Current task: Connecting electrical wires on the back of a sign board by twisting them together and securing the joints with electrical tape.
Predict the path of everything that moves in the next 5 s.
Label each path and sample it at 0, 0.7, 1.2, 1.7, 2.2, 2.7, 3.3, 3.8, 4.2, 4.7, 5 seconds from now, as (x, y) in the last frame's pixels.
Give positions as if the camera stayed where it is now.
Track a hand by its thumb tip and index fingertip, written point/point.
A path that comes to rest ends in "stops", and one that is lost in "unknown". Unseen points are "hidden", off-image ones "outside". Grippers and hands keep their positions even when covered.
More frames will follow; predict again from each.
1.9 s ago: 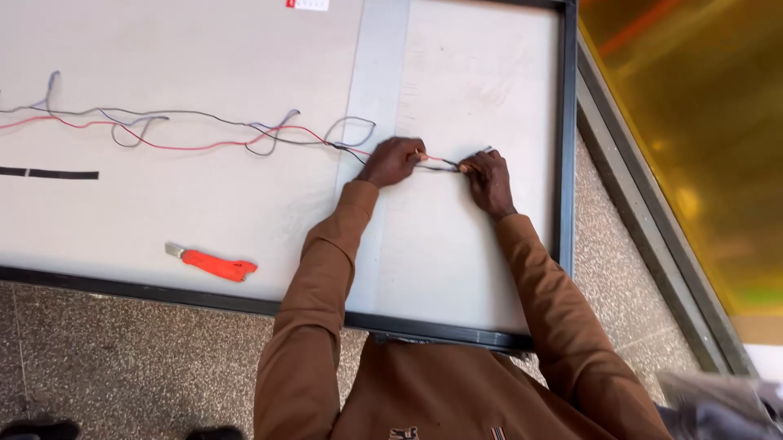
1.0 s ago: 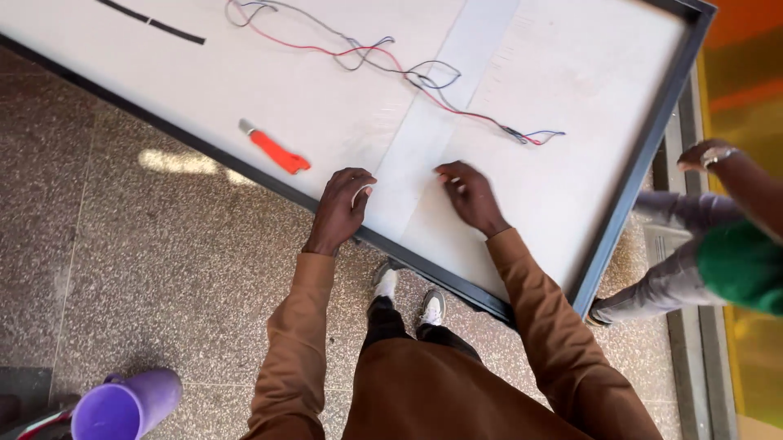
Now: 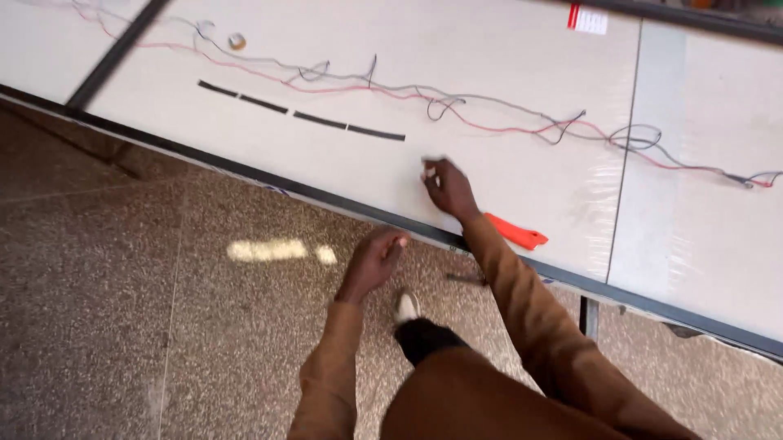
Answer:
red and black wires: (514, 117) (514, 117) (514, 117) (514, 117) (514, 117) (514, 117) (514, 117) (476, 143) (477, 139) (467, 135) (465, 137)
black electrical tape strip: (376, 133) (394, 142) (368, 133) (399, 133) (452, 190) (494, 179) (546, 165) (531, 159) (544, 152) (551, 128) (545, 133)
left hand: (403, 241)/(409, 237) (385, 132)/(392, 136) (359, 96)/(366, 94) (382, 123)/(387, 110) (453, 178)/(453, 179) (499, 165)/(499, 168) (537, 116)/(546, 108) (549, 132)/(546, 139) (556, 118)/(557, 128) (547, 117)/(555, 110) (544, 124)/(552, 123)
right hand: (426, 176)/(425, 165) (407, 144)/(409, 146) (378, 147)/(374, 151) (409, 143)/(401, 142) (468, 204)/(456, 197) (491, 183)/(498, 176) (546, 170)/(541, 172) (533, 155)/(529, 155) (547, 144)/(541, 145) (548, 130)/(546, 129) (546, 132)/(546, 131)

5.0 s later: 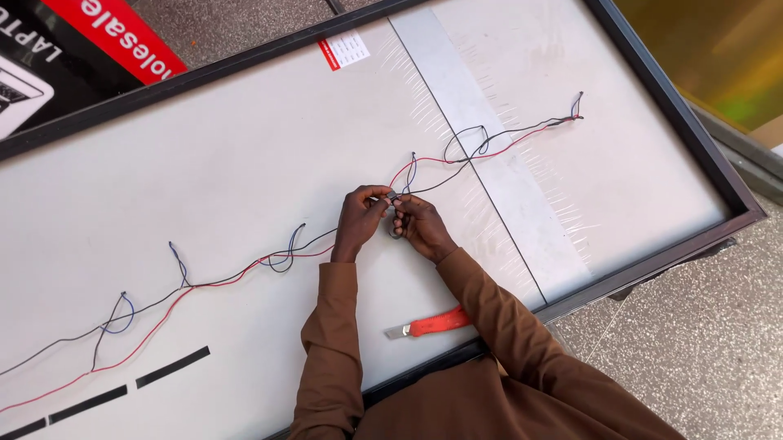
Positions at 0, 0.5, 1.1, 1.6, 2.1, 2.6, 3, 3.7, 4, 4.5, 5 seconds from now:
red and black wires: (324, 240) (326, 236) (333, 234) (328, 232) (320, 221) (319, 216) (327, 216) (311, 232) (308, 228) (324, 216) (312, 227)
black electrical tape strip: (395, 210) (396, 208) (408, 201) (392, 195) (387, 193) (406, 188) (400, 175) (394, 198) (395, 191) (388, 174) (401, 188)
left hand: (388, 200)/(392, 191) (386, 199)/(396, 192) (397, 209)/(396, 210) (387, 202)/(388, 202) (381, 188)/(388, 196) (384, 192)/(395, 189) (396, 200)/(393, 196) (387, 189)/(385, 199) (383, 185)/(393, 190) (389, 191)/(391, 185) (392, 194)/(399, 197)
right hand: (394, 203)/(393, 201) (397, 204)/(394, 203) (399, 185)/(401, 202) (383, 173)/(382, 192) (404, 195)/(388, 176) (402, 184)/(395, 177) (389, 171)/(390, 177) (409, 189)/(389, 160) (398, 186)/(391, 185) (394, 177)/(392, 183) (410, 193)/(394, 157)

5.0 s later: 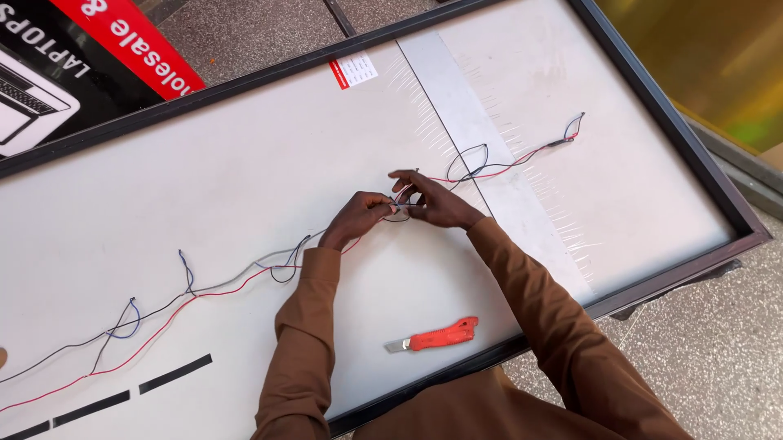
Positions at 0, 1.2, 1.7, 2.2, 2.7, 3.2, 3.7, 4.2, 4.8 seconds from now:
red and black wires: (312, 241) (323, 239) (305, 251) (326, 239) (305, 262) (327, 241) (330, 249) (322, 246) (328, 251)
black electrical tape strip: (399, 205) (397, 197) (398, 208) (396, 190) (403, 213) (408, 207) (401, 208) (395, 212) (401, 215)
left hand: (390, 211)/(397, 213) (395, 215)/(393, 212) (385, 205)/(394, 211) (394, 210)/(394, 199) (398, 222)/(405, 220) (408, 214)/(409, 213) (394, 193)/(395, 207) (379, 224)/(394, 202) (391, 201)/(392, 207)
right hand: (408, 210)/(393, 175) (399, 201)/(395, 174) (402, 204)/(394, 203) (397, 190)/(391, 194) (414, 213)/(399, 194) (413, 210)/(399, 189) (409, 214)/(402, 211) (403, 212)/(396, 215) (409, 215)/(405, 216)

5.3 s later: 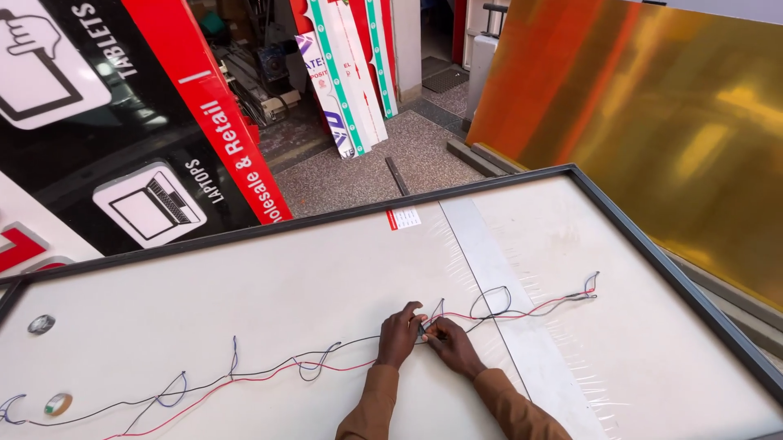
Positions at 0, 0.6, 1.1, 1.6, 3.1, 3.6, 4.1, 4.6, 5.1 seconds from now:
red and black wires: (349, 350) (346, 350) (350, 360) (346, 359) (344, 368) stops
left hand: (419, 315)/(421, 309) (406, 347)/(415, 321) (416, 332)/(421, 331) (415, 344)/(418, 332) (416, 342)/(414, 343) (413, 342)/(414, 342) (414, 333)/(403, 320) (425, 337)/(413, 349) (414, 339)/(416, 344)
right hand: (424, 335)/(432, 339) (435, 338)/(425, 339) (425, 335)/(417, 336) (422, 336)/(422, 332) (420, 339)/(419, 339) stops

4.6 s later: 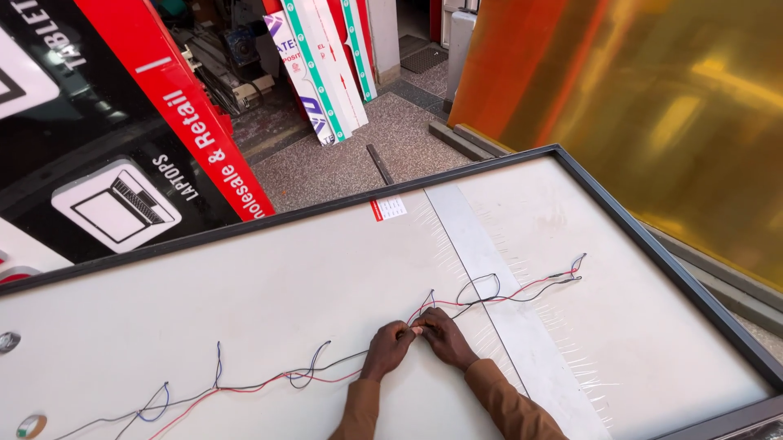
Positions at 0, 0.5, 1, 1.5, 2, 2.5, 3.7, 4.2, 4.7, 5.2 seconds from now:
red and black wires: (340, 367) (341, 365) (338, 360) (335, 365) (345, 351) (345, 351) (345, 351) (345, 351) (339, 347) (338, 358)
black electrical tape strip: outside outside outside outside outside outside outside (387, 410) (453, 375) (419, 368)
left hand: (418, 330)/(406, 343) (408, 333)/(409, 338) (406, 335)/(406, 338) (400, 338)/(407, 331) (297, 419)/(299, 412) outside outside (364, 399)/(371, 401) (387, 340)/(388, 334) (399, 340)/(402, 324)
right hand: (416, 326)/(411, 329) (415, 331)/(409, 335) (413, 336)/(412, 336) (423, 333)/(417, 326) (395, 368)/(380, 367) outside (237, 428)/(216, 432) (384, 401)/(384, 407) (445, 364)/(442, 369) (406, 351)/(404, 353)

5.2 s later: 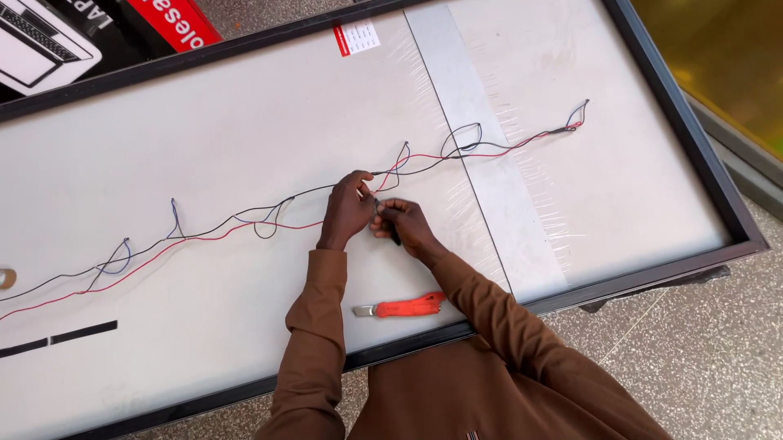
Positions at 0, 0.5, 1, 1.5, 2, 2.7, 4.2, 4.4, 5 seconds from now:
red and black wires: (306, 214) (302, 216) (305, 217) (307, 234) (304, 239) (310, 231) (311, 216) (311, 217) (298, 231)
black electrical tape strip: (388, 224) (378, 209) (385, 210) (363, 191) (361, 196) (386, 217) (379, 186) (378, 180) (381, 213)
left hand: (368, 196)/(372, 179) (363, 197)/(367, 182) (359, 199)/(371, 196) (371, 212)/(371, 215) (368, 209)/(372, 215) (381, 214)/(383, 212) (379, 202)/(376, 187) (383, 203)/(382, 189) (377, 204)/(384, 211)
right hand: (376, 207)/(374, 209) (372, 195)/(371, 192) (375, 194)/(374, 205) (367, 172)/(365, 178) (383, 208)/(379, 208) (391, 206)/(388, 206) (380, 180)/(377, 185) (378, 182)/(382, 192) (387, 196)/(374, 166)

